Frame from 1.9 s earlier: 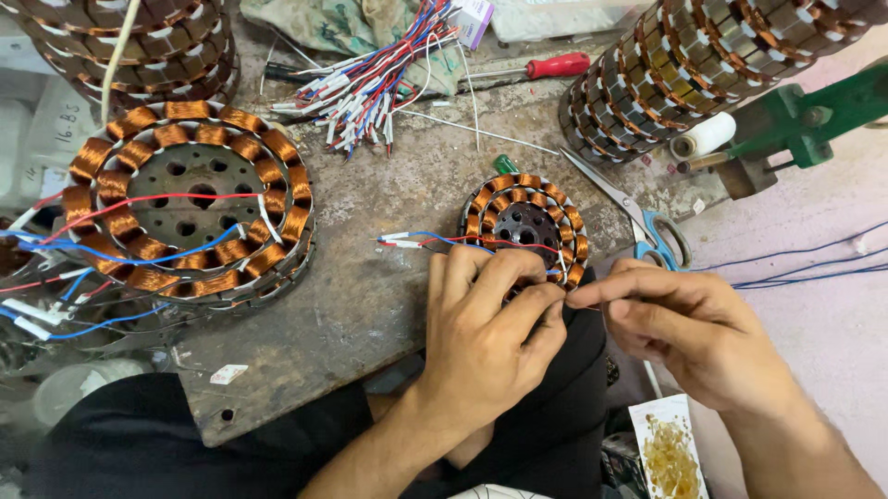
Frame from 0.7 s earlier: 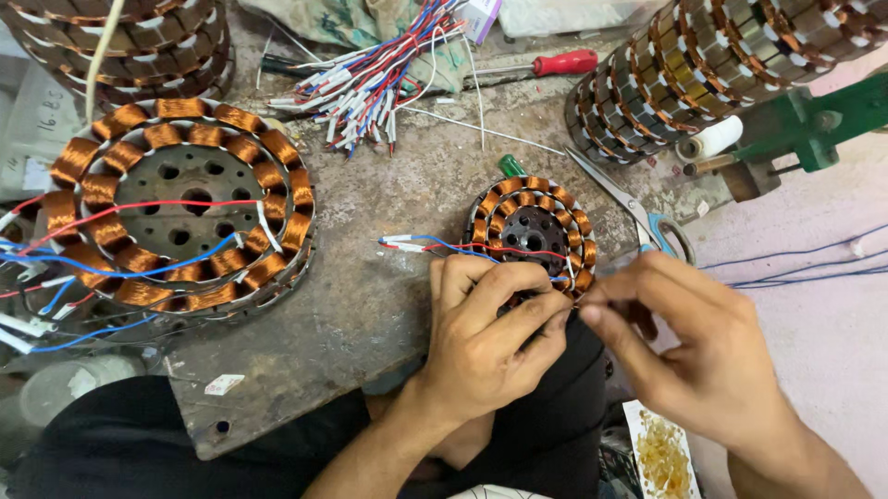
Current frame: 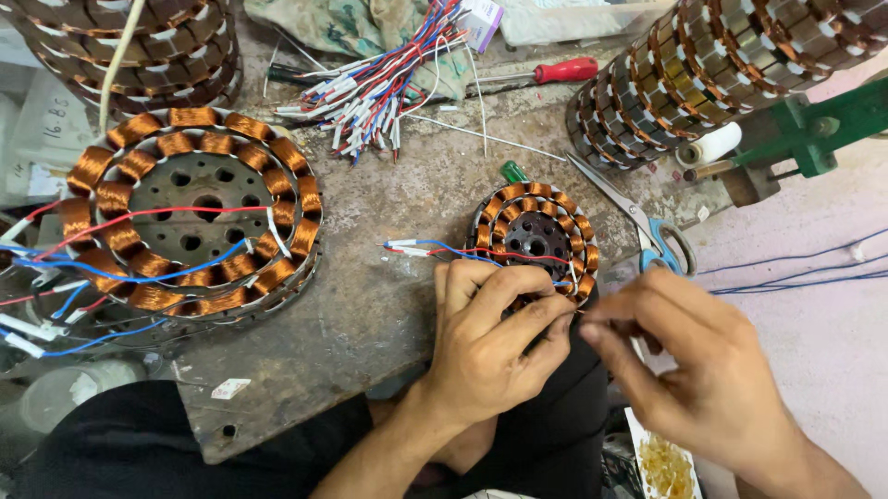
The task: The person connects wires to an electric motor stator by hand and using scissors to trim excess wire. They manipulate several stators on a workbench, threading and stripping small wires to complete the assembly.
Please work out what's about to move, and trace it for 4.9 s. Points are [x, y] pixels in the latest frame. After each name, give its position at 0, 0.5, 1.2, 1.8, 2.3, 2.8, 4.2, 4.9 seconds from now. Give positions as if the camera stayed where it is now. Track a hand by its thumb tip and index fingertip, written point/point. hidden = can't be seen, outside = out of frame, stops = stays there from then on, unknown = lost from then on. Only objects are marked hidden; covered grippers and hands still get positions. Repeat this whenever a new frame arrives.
right hand: [583, 329]/[590, 311] [593, 310]/[604, 292] [595, 309]/[609, 292] [598, 345]/[602, 328] [584, 326]/[590, 308] [595, 320]/[601, 302] stops

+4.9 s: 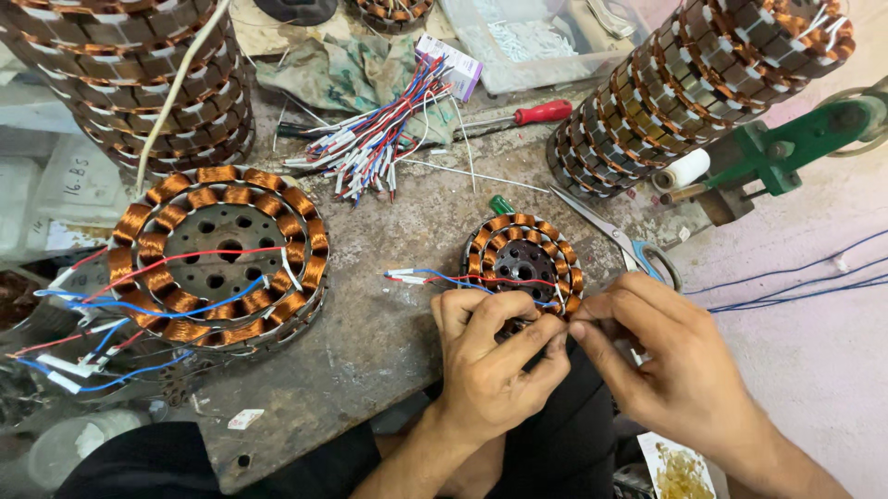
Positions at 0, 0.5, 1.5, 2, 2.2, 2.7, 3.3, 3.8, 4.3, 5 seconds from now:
blue-handled scissors: [622, 238] [622, 238] [613, 240] [603, 482] [576, 476] [529, 466] [619, 367] [614, 243] stops
copper-wound stator: [522, 270] [523, 270] [533, 274] [551, 279] [556, 275] [550, 278] [545, 280] [533, 278] stops
right hand: [584, 336]/[589, 324] [578, 331]/[584, 319] [645, 294]/[657, 261] outside unknown

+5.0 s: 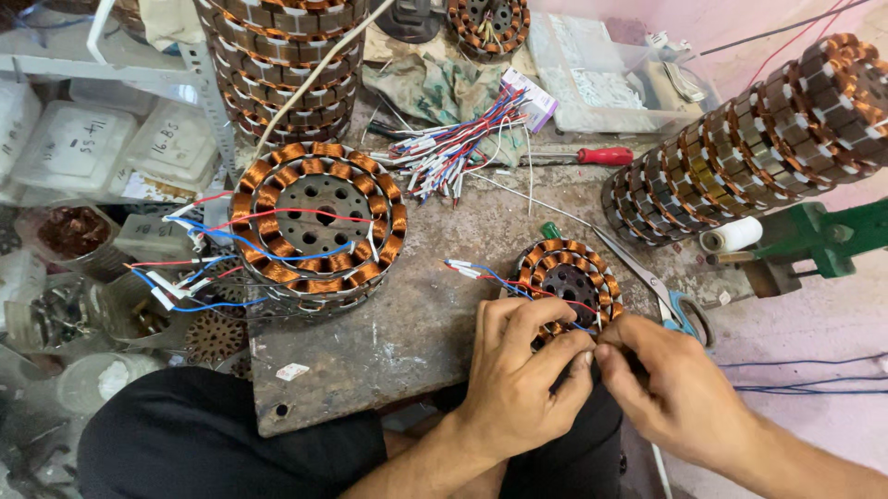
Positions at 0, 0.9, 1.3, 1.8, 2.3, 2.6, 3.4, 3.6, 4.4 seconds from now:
copper-wound stator: [566, 294] [561, 294] [611, 309] [561, 291] [320, 219] [370, 206] [352, 206] stops
copper-wound stator: [853, 100] [853, 100] [853, 100] [853, 100] [853, 100] [853, 100] [840, 124] outside [597, 317]
left hand: [582, 360]/[583, 340] [571, 358]/[576, 344] [623, 400]/[677, 272] [593, 387]/[668, 184] [391, 318]/[346, 58] [421, 308]/[421, 83] [849, 199]/outside outside [627, 392]/[639, 236]
right hand: [601, 359]/[604, 356] [620, 369]/[620, 356] [529, 419]/[532, 413] [452, 432]/[453, 429] [440, 436]/[444, 434] [455, 433]/[459, 426] [483, 396]/[480, 389] [486, 405]/[482, 398] [471, 412]/[471, 405]

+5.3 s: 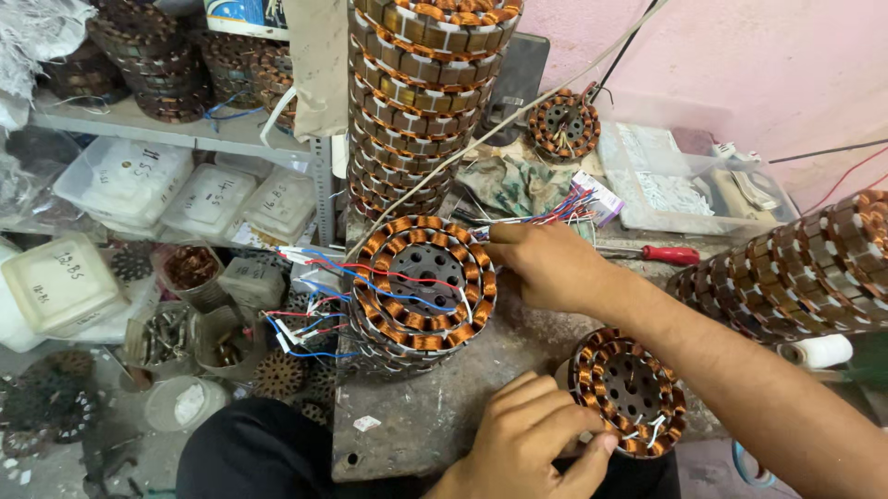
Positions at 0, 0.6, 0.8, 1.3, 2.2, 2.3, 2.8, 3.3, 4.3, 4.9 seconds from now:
red and blue lead wire pair: hidden hidden hidden [636, 254] [627, 495] outside outside outside [657, 431] [687, 423]
bundle of red, blue and white wires: [555, 218] [547, 244] [553, 251] [552, 265] [545, 258] stops
left hand: [606, 440]/[593, 433] [623, 425]/[617, 410] [619, 361]/[595, 306] [613, 283]/[613, 212] outside outside outside outside [689, 427]/[693, 411] [689, 430]/[703, 415]
right hand: [522, 280]/[489, 254] [576, 250]/[558, 228] [583, 256]/[573, 243] [672, 240]/[668, 225] outside/[590, 498] outside outside outside [711, 433]/[716, 414] [714, 423]/[721, 410]

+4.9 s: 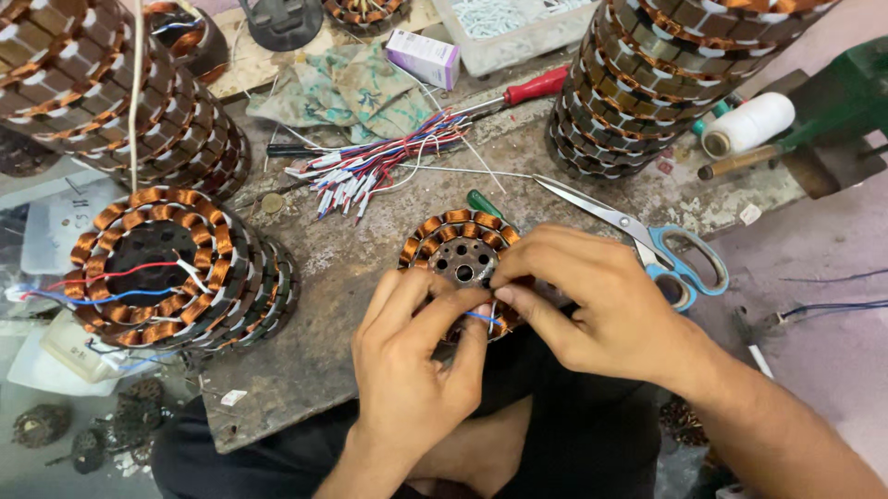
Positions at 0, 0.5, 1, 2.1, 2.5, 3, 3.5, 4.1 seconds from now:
copper-wound stator: [463, 273] [463, 273] [463, 273] [482, 266] stops
red and blue lead wire pair: [469, 312] [479, 308] [469, 314] [476, 317] [489, 313] [481, 319] stops
left hand: [476, 318]/[481, 297] [486, 319]/[481, 293] [486, 315]/[479, 296] [476, 322]/[473, 305] [477, 322]/[471, 304] [475, 324]/[467, 305] [472, 323]/[464, 301] [470, 322]/[460, 298]
right hand: [510, 296]/[505, 282] [506, 287]/[502, 273] [495, 284]/[493, 271] [549, 314]/[515, 298] [549, 295]/[532, 289] [512, 289]/[514, 276] [511, 284]/[511, 268] [516, 308]/[515, 293]

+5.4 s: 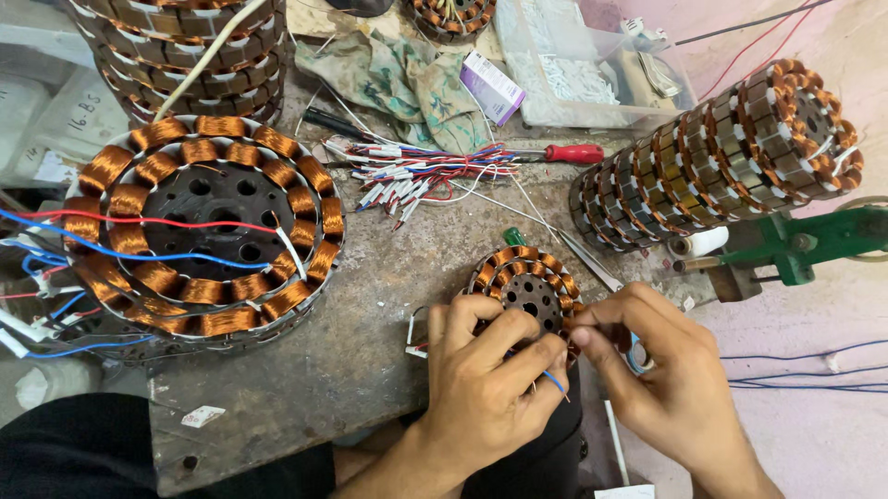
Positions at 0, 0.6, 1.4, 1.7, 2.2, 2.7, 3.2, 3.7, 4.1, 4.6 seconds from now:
blue-handled scissors: [610, 283] [610, 283] [610, 283] [610, 283] [628, 290] [614, 323] [504, 467] [511, 451] [617, 363] [683, 310]
copper-wound stator: [524, 305] [528, 306] [530, 303] [530, 301] [536, 306] [555, 316] [560, 317] [564, 317] [563, 318] [544, 315]
red and blue lead wire pair: [545, 371] [552, 374] [554, 370] [552, 368] [549, 364] [550, 357] [545, 359] [548, 361] [548, 349] [545, 360]
right hand: [585, 346]/[589, 332] [581, 357]/[584, 342] [581, 345]/[590, 333] [586, 362]/[590, 345] [630, 315]/[635, 296] [632, 378]/[633, 363] outside outside/[528, 490] [612, 423]/[620, 398] [605, 377]/[592, 337]

